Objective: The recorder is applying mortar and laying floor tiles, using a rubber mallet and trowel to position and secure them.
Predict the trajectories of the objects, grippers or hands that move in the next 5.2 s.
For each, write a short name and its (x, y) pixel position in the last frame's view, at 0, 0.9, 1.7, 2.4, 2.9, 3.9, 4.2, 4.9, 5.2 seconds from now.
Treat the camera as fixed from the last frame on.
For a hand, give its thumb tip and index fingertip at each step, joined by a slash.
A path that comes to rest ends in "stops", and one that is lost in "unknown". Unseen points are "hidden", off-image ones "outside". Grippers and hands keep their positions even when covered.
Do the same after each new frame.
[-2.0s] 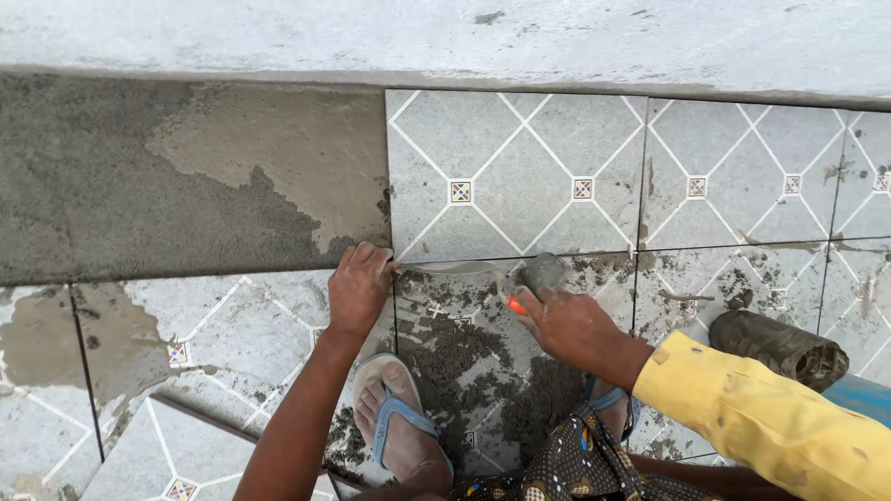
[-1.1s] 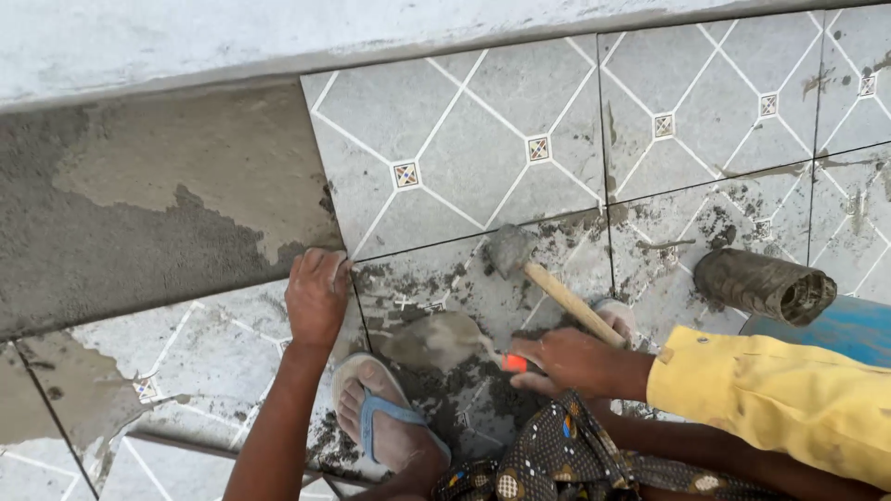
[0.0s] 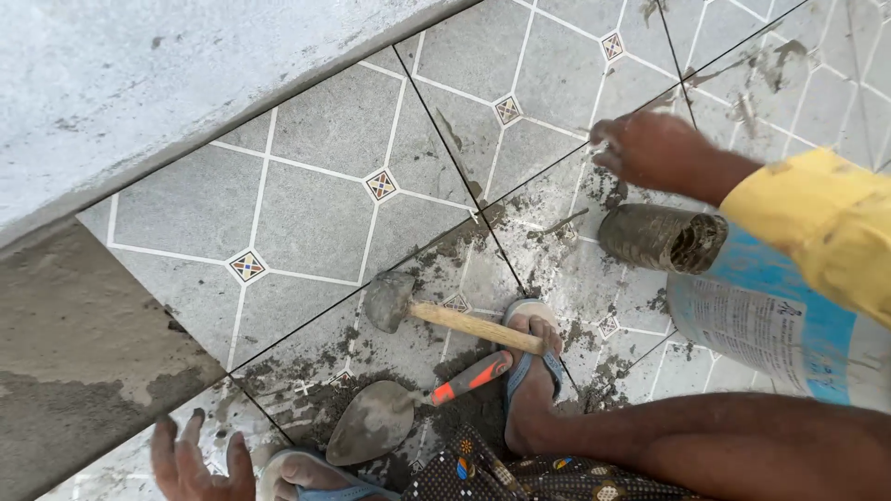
left hand: (235, 441)/(192, 423) (227, 422)/(192, 404) (191, 408)/(167, 393) (201, 338)/(193, 334) (207, 332)/(201, 333) (238, 346)/(231, 345) (228, 349)/(222, 351) stops
right hand: (586, 162)/(593, 146) (409, 266)/(422, 258) (248, 316)/(267, 310) (254, 311)/(267, 306) (254, 312)/(265, 308) (284, 318)/(300, 311) (277, 323)/(293, 321) (284, 321)/(295, 317) (284, 321)/(296, 312)

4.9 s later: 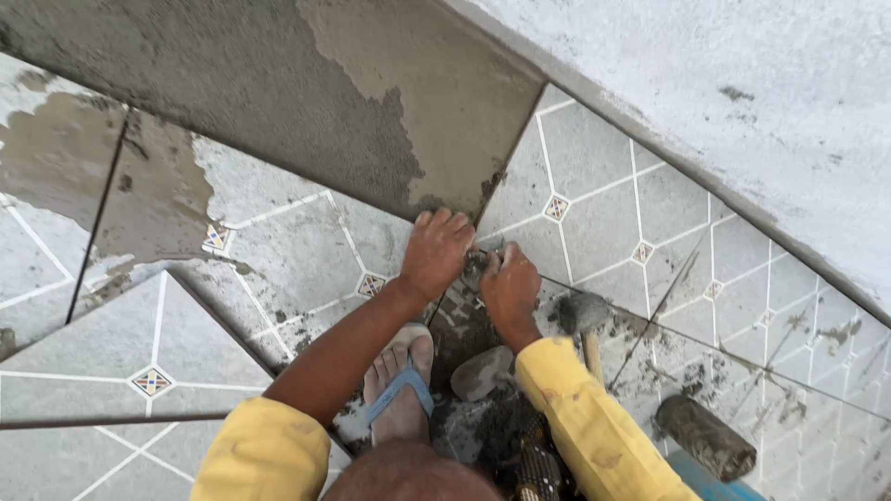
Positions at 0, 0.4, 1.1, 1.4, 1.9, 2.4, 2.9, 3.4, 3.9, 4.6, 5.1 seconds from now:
rubber mallet with wooden handle: (589, 344) (589, 344) (589, 344) (589, 344) (589, 344) (589, 344) (589, 344) (589, 344) (589, 344) (593, 293) (709, 280)
grey floor tile with white diamond pattern: (596, 209) (596, 209) (596, 209) (596, 209) (590, 182) (597, 180) (583, 179) (638, 131) (635, 88) (696, 95) (697, 97)
left hand: (470, 240)/(466, 237) (475, 240)/(467, 237) (473, 242)/(464, 231) (480, 239)/(464, 225) (463, 233)/(447, 228) (468, 214)/(451, 212) (459, 194)/(425, 196) (539, 68)/(506, 80) (611, 75)/(618, 58) (636, 70)/(639, 54) (634, 67)/(630, 52)
right hand: (493, 250)/(500, 254) (491, 251)/(501, 251) (487, 246)/(495, 253) (489, 245)/(495, 253) (488, 254)/(492, 257) (485, 308)/(494, 300) (635, 289)/(649, 268) (716, 189)/(719, 188) (746, 150)/(760, 148) (570, 327)/(567, 325) (670, 278)/(662, 286)

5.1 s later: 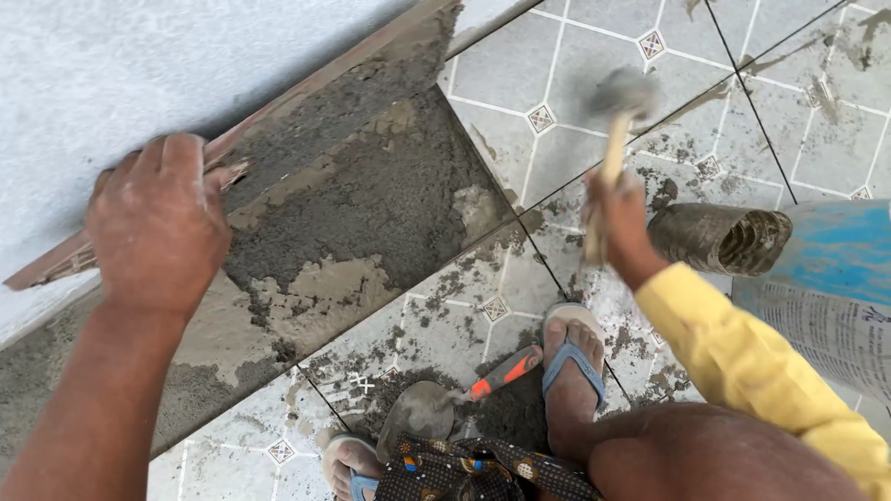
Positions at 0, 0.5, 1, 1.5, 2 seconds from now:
trowel with orange and black handle: (457, 398) (457, 398) (468, 259) (454, 210) (433, 186)
rubber mallet with wooden handle: (613, 156) (644, 139) stops
grey floor tile with white diamond pattern: (271, 146) (228, 158) (277, 139) (283, 133) (284, 119)
left hand: (218, 174)/(195, 175) (202, 176)/(179, 166) (218, 157)/(202, 159) (222, 159)/(203, 147) (218, 150)/(201, 136)
right hand: (588, 173)/(594, 182) (523, 343)/(519, 324) (487, 297)/(488, 297) (456, 232)/(452, 237) (435, 204)/(428, 212)

